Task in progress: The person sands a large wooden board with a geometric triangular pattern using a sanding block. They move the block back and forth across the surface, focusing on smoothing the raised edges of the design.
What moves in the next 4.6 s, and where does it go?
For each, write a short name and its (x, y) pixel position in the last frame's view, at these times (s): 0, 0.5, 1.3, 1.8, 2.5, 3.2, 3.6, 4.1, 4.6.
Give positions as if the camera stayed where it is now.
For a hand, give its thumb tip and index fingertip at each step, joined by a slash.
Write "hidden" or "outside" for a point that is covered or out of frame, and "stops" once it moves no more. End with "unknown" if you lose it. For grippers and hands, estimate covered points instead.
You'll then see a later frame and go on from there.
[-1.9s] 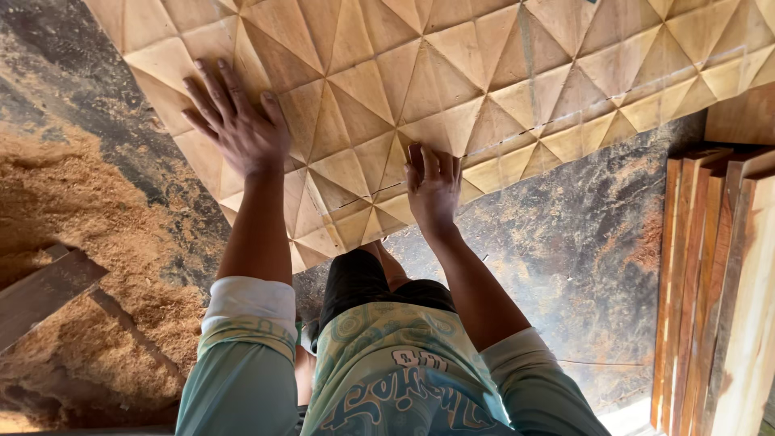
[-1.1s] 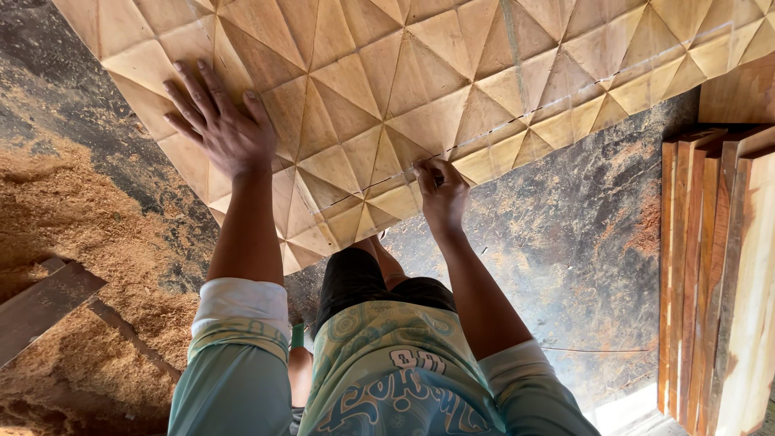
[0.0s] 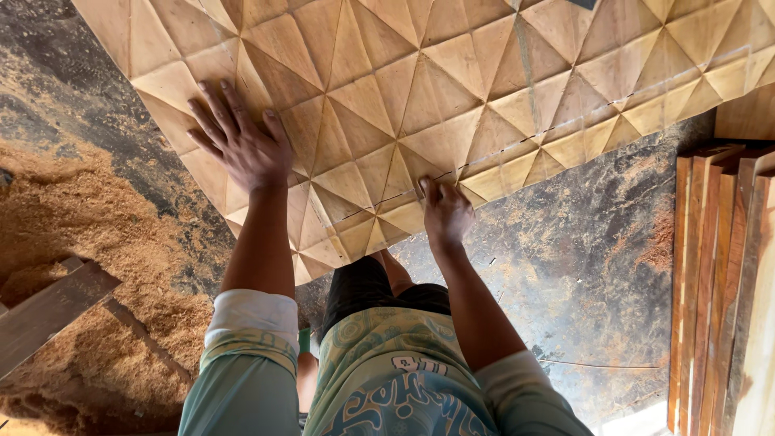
small reddish-brown sanding block: (435, 188) (430, 187) (436, 187) (422, 161) (416, 153) (418, 157) (422, 162) (431, 188) (437, 194)
right hand: (426, 173)/(433, 194) (425, 182)/(431, 197) (427, 179)/(431, 194) (417, 169)/(423, 172) (413, 162)/(420, 173) (416, 162)/(424, 173) (419, 170)/(428, 183) (421, 175)/(431, 191) (428, 177)/(433, 185)

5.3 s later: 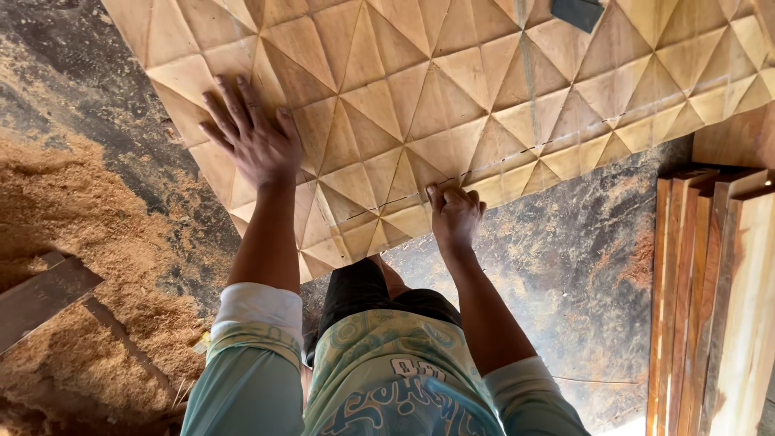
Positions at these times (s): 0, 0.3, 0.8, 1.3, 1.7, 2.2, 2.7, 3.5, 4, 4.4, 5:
small reddish-brown sanding block: (441, 193) (421, 158) (393, 177) (382, 171) (375, 162) hidden hidden hidden hidden hidden hidden
left hand: (277, 98)/(235, 70) (277, 96)/(234, 68) (279, 91)/(232, 62) (286, 85)/(238, 54) (292, 87)/(242, 54) (286, 95)/(235, 66) (280, 96)/(231, 66) (286, 93)/(238, 60) stops
right hand: (430, 180)/(437, 194) (414, 147)/(424, 172) (382, 185)/(388, 168) (373, 189)/(385, 158) (364, 176)/(385, 149) (363, 176)/(388, 148) (372, 185)/(390, 148) (385, 189)/(401, 154) (387, 200)/(380, 163) (387, 197)/(379, 164) (378, 193)/(372, 157)

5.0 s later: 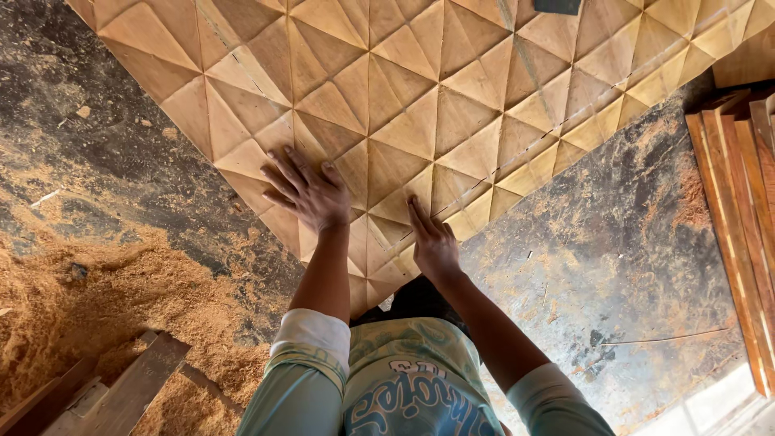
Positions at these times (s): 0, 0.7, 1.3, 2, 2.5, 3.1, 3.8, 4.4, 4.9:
small reddish-brown sanding block: hidden hidden hidden hidden (383, 155) (402, 188) (404, 186) (390, 153) (413, 161)
left hand: (323, 157)/(284, 144) (323, 159)/(284, 145) (324, 159)/(285, 147) (323, 159)/(286, 146) (320, 169)/(283, 153) stops
right hand: (421, 220)/(408, 190) (420, 224)/(412, 188) (414, 219)/(418, 184) (426, 192)/(418, 169) (393, 189)/(386, 161) (403, 197)/(388, 176) (403, 196)/(386, 176) (404, 176)/(386, 155) (431, 185)/(402, 165)

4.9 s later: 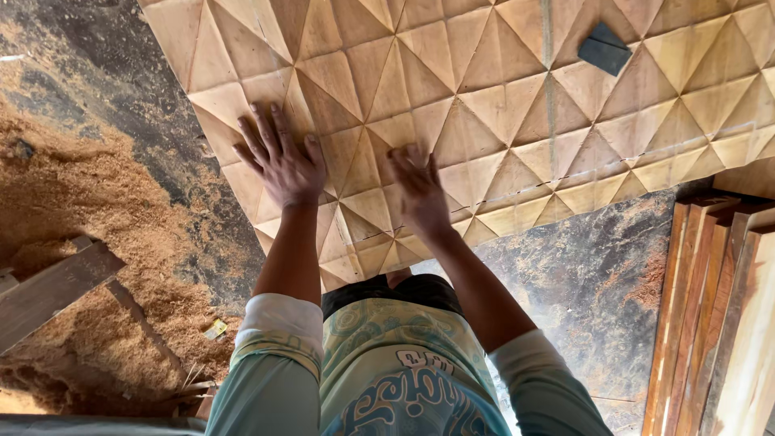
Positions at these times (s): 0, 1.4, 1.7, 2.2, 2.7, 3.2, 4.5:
small reddish-brown sanding block: (404, 157) (425, 156) (427, 159) (424, 162) (414, 157) (394, 133) (432, 164)
right hand: (413, 186)/(393, 157) (425, 164)/(429, 142) (415, 158)/(429, 159) (398, 148)/(421, 154) (391, 145)/(411, 153) (380, 146)/(403, 153) (419, 137)/(426, 155)

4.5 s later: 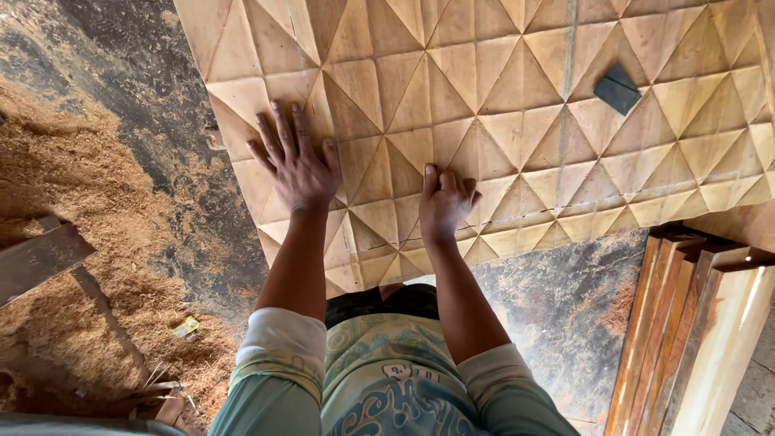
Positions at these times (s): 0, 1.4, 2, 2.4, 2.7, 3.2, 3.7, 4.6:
small reddish-brown sanding block: (441, 178) hidden hidden (433, 147) (425, 148) hidden hidden (427, 147)
right hand: (430, 151)/(435, 169) (433, 142)/(440, 154) (424, 149)/(432, 163) (420, 152)/(432, 167) (410, 158)/(425, 166) (410, 160)/(424, 172) (407, 153)/(420, 160) (414, 154)/(431, 169)

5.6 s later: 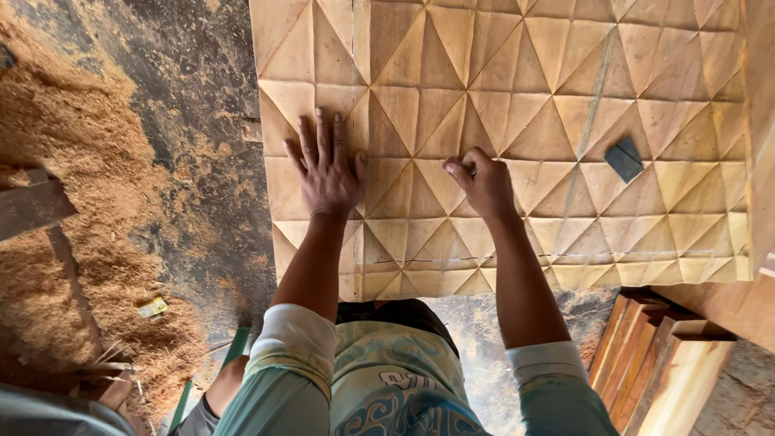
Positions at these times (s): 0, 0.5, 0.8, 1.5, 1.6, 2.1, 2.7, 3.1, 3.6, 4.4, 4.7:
small reddish-brown sanding block: (464, 168) (468, 166) (466, 164) (457, 157) (435, 160) (480, 159) (443, 156) (469, 158) (519, 163) (479, 164) (480, 168)
right hand: (451, 166)/(467, 173) (457, 162)/(473, 170) (445, 159)/(467, 160) (426, 160)/(457, 163) (429, 160)/(455, 161) (446, 154)/(470, 163) (441, 155)/(467, 163) (461, 152)/(485, 166) (488, 154)/(503, 171) (484, 152)/(488, 170) (489, 150)/(493, 168)

